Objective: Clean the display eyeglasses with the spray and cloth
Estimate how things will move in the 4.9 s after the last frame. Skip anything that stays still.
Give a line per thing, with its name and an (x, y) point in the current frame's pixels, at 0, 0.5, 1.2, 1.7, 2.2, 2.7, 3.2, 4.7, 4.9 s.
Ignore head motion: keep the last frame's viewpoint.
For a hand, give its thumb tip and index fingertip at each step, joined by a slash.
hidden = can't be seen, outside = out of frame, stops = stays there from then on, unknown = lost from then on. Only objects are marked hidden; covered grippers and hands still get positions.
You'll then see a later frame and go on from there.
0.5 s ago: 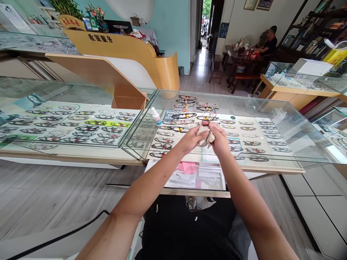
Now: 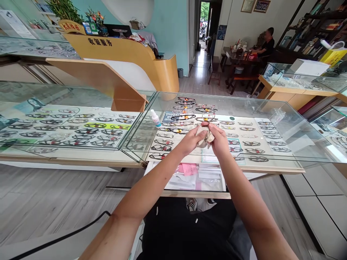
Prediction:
beige cleaning cloth: (204, 136) (204, 137) (203, 137) (205, 136) (194, 136) (150, 142) (143, 164) stops
thin metal-framed eyeglasses: (208, 131) (207, 132) (206, 130) (208, 133) (213, 125) (204, 130) (195, 131) hidden hidden
left hand: (208, 132)/(208, 131) (207, 131)/(208, 130) (207, 131)/(207, 129) (208, 134)/(209, 130) (189, 121)/(190, 129) (150, 130)/(146, 134) (197, 136)/(186, 103) unknown
right hand: (208, 125)/(201, 125) (208, 126)/(201, 127) (206, 127)/(200, 130) (209, 125)/(202, 125) (218, 124)/(211, 122) (210, 130)/(200, 130) (214, 129)/(202, 141) unknown

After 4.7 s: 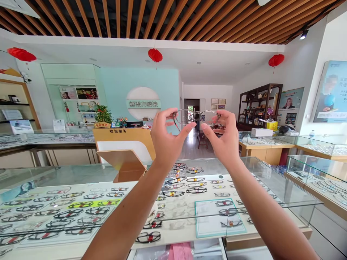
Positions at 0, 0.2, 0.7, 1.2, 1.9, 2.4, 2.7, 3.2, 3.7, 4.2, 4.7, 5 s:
thin metal-framed eyeglasses: (196, 116) (195, 119) (194, 127) (194, 132) (192, 129) (192, 131) (190, 138) (191, 156) (192, 160) (193, 159) (191, 159) (192, 164)
left hand: (195, 123)/(178, 109) (193, 126)/(178, 114) (190, 131)/(179, 122) (190, 136)/(180, 127) (189, 135)/(177, 124) (188, 138)/(176, 127) (186, 143)/(174, 133) (189, 163)/(177, 153) (189, 164)/(180, 157) (189, 164)/(180, 155) (187, 166)/(178, 156) (189, 172)/(178, 159)
right hand: (204, 126)/(215, 111) (201, 128)/(212, 117) (200, 131)/(208, 126) (200, 137)/(208, 131) (199, 135)/(209, 123) (198, 137)/(208, 125) (196, 142)/(205, 130) (196, 161)/(203, 150) (196, 164)/(203, 154) (197, 164)/(205, 153) (195, 165)/(203, 153) (206, 163)/(205, 157)

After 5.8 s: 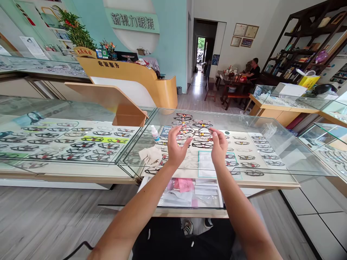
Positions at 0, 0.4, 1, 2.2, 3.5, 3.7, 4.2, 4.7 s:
thin metal-framed eyeglasses: (195, 133) (195, 135) (197, 135) (198, 141) (203, 123) stops
left hand: (191, 138)/(183, 127) (192, 140)/(184, 127) (193, 140)/(185, 128) (196, 146)/(192, 132) (202, 122)/(201, 123) (203, 125)/(202, 125) (201, 129)/(201, 129) (201, 124)/(200, 124)
right hand: (215, 133)/(210, 130) (215, 133)/(210, 131) (215, 132)/(208, 132) (203, 142)/(201, 144) (197, 144)/(200, 153) (198, 143)/(203, 153) (195, 144)/(200, 154) (195, 144)/(199, 154)

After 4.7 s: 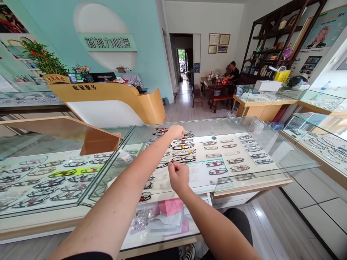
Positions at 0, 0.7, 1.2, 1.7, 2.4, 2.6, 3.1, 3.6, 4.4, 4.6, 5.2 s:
black eyeglasses with orange accents: (185, 136) (186, 132) (171, 155) (171, 156) (174, 156) (174, 154) (175, 154) (178, 154) (176, 156) (176, 156) (164, 151)
left hand: (182, 136)/(183, 136) (185, 132)/(184, 132) (170, 156)/(171, 157) (170, 157)/(171, 157) (173, 157)/(174, 157) (173, 156)/(174, 155) (175, 155)/(175, 157) (177, 155)/(177, 156) (173, 158)/(174, 159) (173, 156)/(174, 157) (160, 150)/(162, 151)
right hand: (171, 163)/(176, 174) (170, 163)/(177, 173) (181, 155)/(180, 159) (179, 156)/(178, 159) (176, 156)/(178, 159) (177, 154)/(178, 159) (178, 154)/(179, 159) (180, 155)/(181, 157) (191, 148)/(196, 142) (176, 155)/(181, 152) (187, 154)/(186, 149)

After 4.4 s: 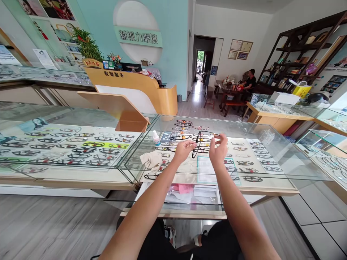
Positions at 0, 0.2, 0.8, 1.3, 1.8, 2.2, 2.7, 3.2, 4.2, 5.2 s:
black eyeglasses with orange accents: (198, 144) (198, 144) (187, 139) (198, 140) (205, 139) (209, 137) (201, 137) (196, 139) (201, 140) (203, 140)
small white spray bottle: (156, 139) (156, 139) (156, 139) (156, 139) (156, 138) (156, 137) (173, 139) (180, 142) (187, 147) (155, 134)
left hand: (197, 144)/(195, 147) (197, 143)/(195, 145) (187, 136)/(186, 138) (196, 143)/(195, 143) (166, 134)/(160, 129) (161, 140)/(156, 136) (170, 131)/(176, 139) (179, 133)/(183, 145) (191, 142)/(189, 151) (160, 136)/(157, 134)
right hand: (214, 139)/(218, 135) (199, 143)/(202, 142) (206, 145)/(205, 141) (193, 147)/(195, 140) (199, 144)/(198, 140) (204, 141)/(201, 140) (199, 145)/(194, 144) (195, 146)/(190, 148) (203, 142)/(195, 143) (204, 142)/(197, 143)

